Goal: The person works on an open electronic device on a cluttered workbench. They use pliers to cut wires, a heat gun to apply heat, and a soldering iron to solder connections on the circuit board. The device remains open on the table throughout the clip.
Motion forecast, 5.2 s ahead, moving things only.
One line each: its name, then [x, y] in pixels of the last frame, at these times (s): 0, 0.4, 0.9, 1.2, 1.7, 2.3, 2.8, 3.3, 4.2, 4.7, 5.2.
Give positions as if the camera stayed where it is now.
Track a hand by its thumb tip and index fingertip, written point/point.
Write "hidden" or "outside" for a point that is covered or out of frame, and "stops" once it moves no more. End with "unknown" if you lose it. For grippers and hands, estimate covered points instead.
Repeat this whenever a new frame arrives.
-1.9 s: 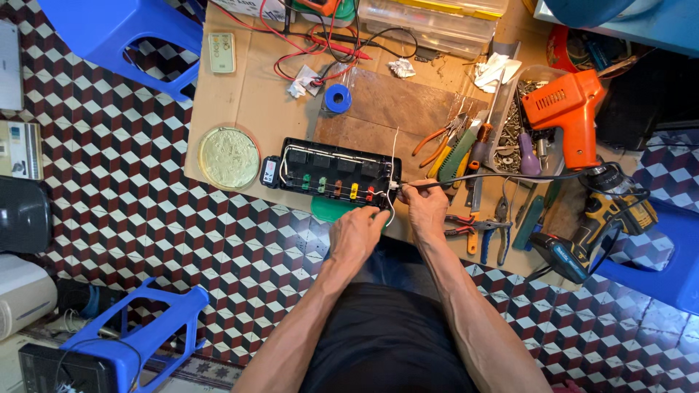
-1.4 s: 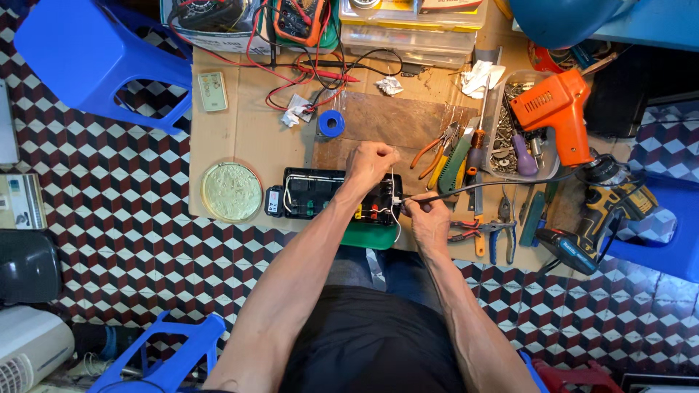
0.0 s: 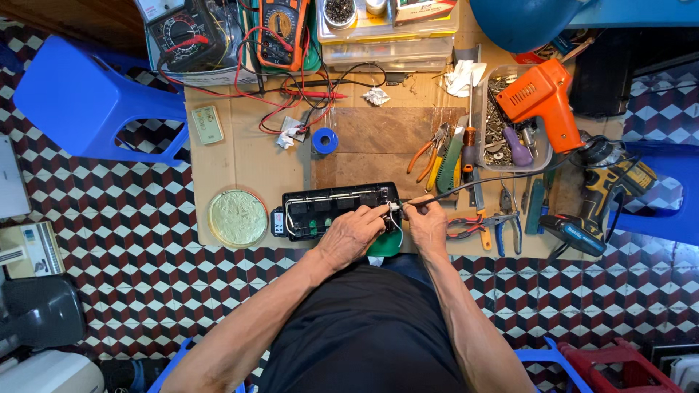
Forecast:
open black power strip: [340, 210] [340, 209] [339, 209] [338, 208] [338, 208] [339, 204] [339, 205] [333, 200] [335, 196] [339, 201] [342, 202]
left hand: [378, 235]/[380, 230] [385, 228]/[384, 217] [371, 213]/[368, 211] [361, 210]/[353, 209] [362, 207]/[351, 208] [358, 199]/[356, 201] [358, 199]/[354, 200] [356, 195]/[356, 200] [356, 192]/[358, 198] [355, 195]/[353, 196] [360, 197]/[357, 196]
right hand: [406, 205]/[409, 203] [406, 205]/[409, 203] [405, 204]/[408, 203] [405, 204]/[407, 202] [386, 202]/[403, 202] [386, 201]/[403, 200] [383, 203]/[402, 203] [370, 207]/[371, 185] [371, 207]/[374, 184] [399, 202]/[402, 176] [401, 212]/[408, 195]

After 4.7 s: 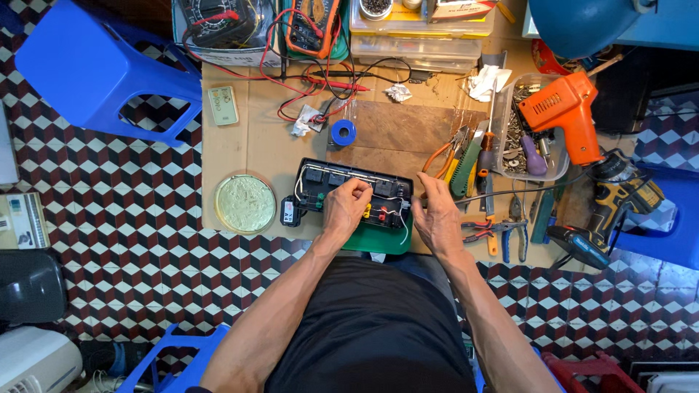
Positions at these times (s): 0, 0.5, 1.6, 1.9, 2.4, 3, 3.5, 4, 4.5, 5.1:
open black power strip: [354, 193] [356, 194] [354, 195] [355, 195] [356, 194] [355, 195] [353, 194] [354, 192] [357, 192] [372, 182]
left hand: [370, 188]/[367, 189] [375, 191]/[371, 190] [371, 192]/[366, 193] [371, 191]/[367, 192] [371, 191]/[368, 192] [371, 192]/[368, 192] [368, 191]/[366, 192] [370, 187]/[367, 188] [373, 188]/[374, 188] [390, 189]/[390, 184]
right hand: [415, 199]/[421, 173] [415, 209]/[423, 193] [410, 210]/[416, 196] [409, 211]/[414, 197] [409, 211]/[415, 196] [404, 213]/[413, 190] [394, 199]/[400, 176] [392, 200]/[400, 177] [386, 199]/[402, 180] [406, 194]/[426, 177]

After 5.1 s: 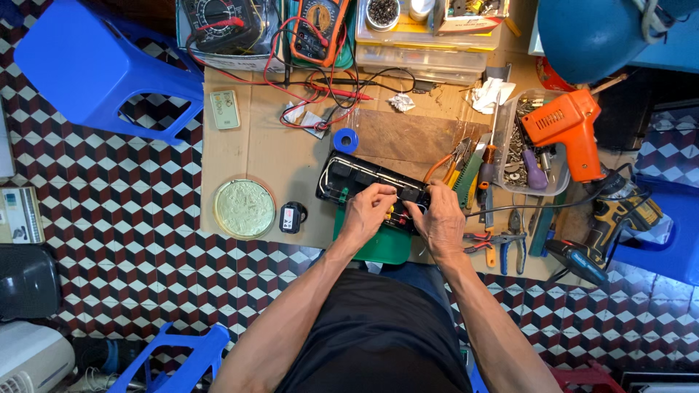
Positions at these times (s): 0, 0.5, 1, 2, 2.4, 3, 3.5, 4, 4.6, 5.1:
open black power strip: [375, 190] [363, 216] [358, 222] [416, 121] [415, 113] [427, 115] [430, 120] [433, 120] [419, 120] [398, 133]
black power cord with white wires: [508, 207] [508, 207] [508, 207] [508, 207] [534, 195] [523, 211] [528, 212] [532, 246] [510, 247] [501, 254]
green plastic tray: [382, 243] [358, 249] [354, 252] [396, 144] [465, 117] stops
left hand: [392, 198]/[392, 193] [336, 204]/[335, 210] [334, 212]/[347, 216] [413, 85]/[384, 77] [415, 142]/[415, 135] [423, 200]/[420, 175] [433, 186]/[428, 183] [436, 181]/[434, 166] [392, 166]/[381, 159] [387, 184]/[381, 183]
right hand: [407, 204]/[429, 188] [397, 233]/[414, 219] [390, 240]/[412, 233] [420, 156]/[448, 170] [430, 159]/[446, 169] [457, 183]/[453, 162] [450, 191]/[461, 178] [437, 193]/[432, 196] [427, 196]/[423, 201] [429, 202]/[426, 198]

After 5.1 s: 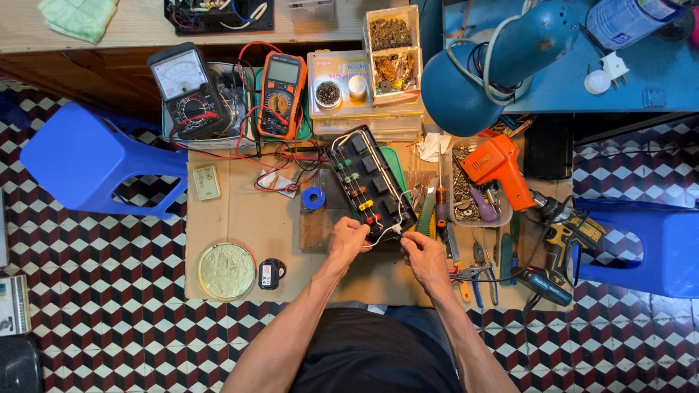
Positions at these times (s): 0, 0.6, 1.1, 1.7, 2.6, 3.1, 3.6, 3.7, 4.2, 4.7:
open black power strip: [369, 183] [370, 181] [369, 173] [356, 186] [367, 168] [364, 168] [371, 177] [371, 177] [377, 176] [377, 176]
black power cord with white wires: [464, 279] [487, 254] [487, 254] [487, 254] [487, 254] [487, 254] [489, 242] [487, 243] [493, 235] [490, 236]
green utility knife: [426, 212] [426, 212] [426, 212] [426, 212] [440, 184] [440, 225] hidden hidden hidden hidden
left hand: [366, 228]/[361, 228] [358, 164]/[347, 158] [358, 153]/[346, 153] [340, 173]/[320, 184] [396, 209]/[334, 184] [391, 208]/[331, 182] [406, 205]/[346, 197] [403, 205]/[346, 198] [374, 205]/[376, 199] [393, 210]/[391, 208]
right hand: [403, 240]/[401, 237] [400, 239]/[418, 211] [391, 233]/[407, 217] [403, 231]/[410, 213] [419, 201]/[415, 191] [425, 249]/[421, 237] [418, 227]/[419, 228] [418, 227]/[418, 230] [425, 217]/[423, 218] [417, 225]/[419, 224]

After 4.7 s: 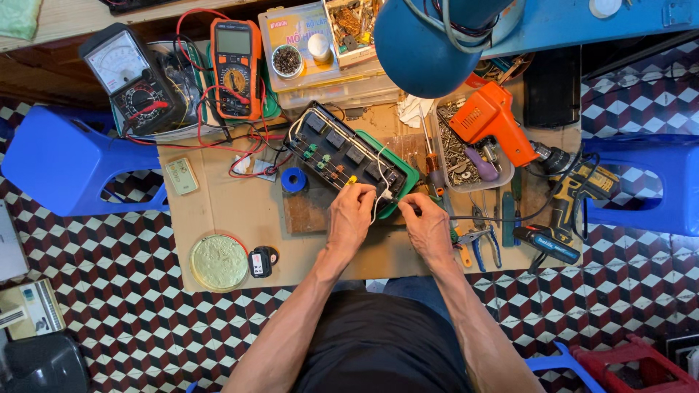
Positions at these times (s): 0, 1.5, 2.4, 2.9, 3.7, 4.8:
black power cord with white wires: [472, 217] [470, 219] [465, 226] [463, 228] [455, 228] [445, 224]
left hand: [371, 190]/[370, 188] [384, 194]/[383, 194] [384, 193]/[386, 192] [386, 195]/[384, 194] [372, 178]/[371, 175] [370, 170]/[369, 168]

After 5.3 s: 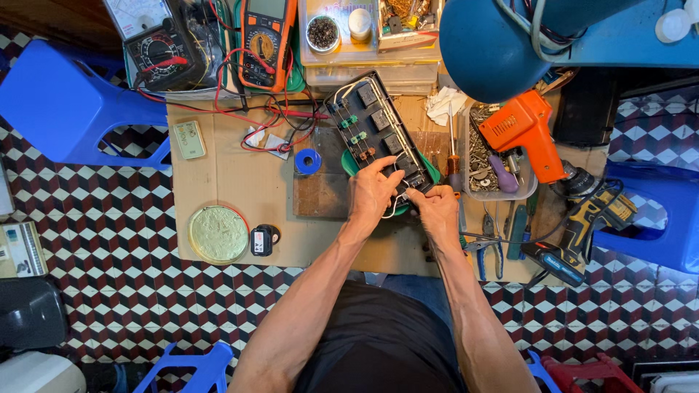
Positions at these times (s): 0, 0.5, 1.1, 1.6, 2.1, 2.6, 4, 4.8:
black power cord with white wires: [478, 236] [481, 235] [422, 215] [423, 213] [477, 237] [484, 235] [498, 237] [501, 238]
left hand: [402, 173]/[395, 157] [408, 162]/[393, 162] [403, 159]/[389, 163] [398, 160]/[390, 165] [403, 167]/[401, 171] [402, 158]/[397, 159] [405, 158]/[406, 154] [421, 164]/[416, 164]

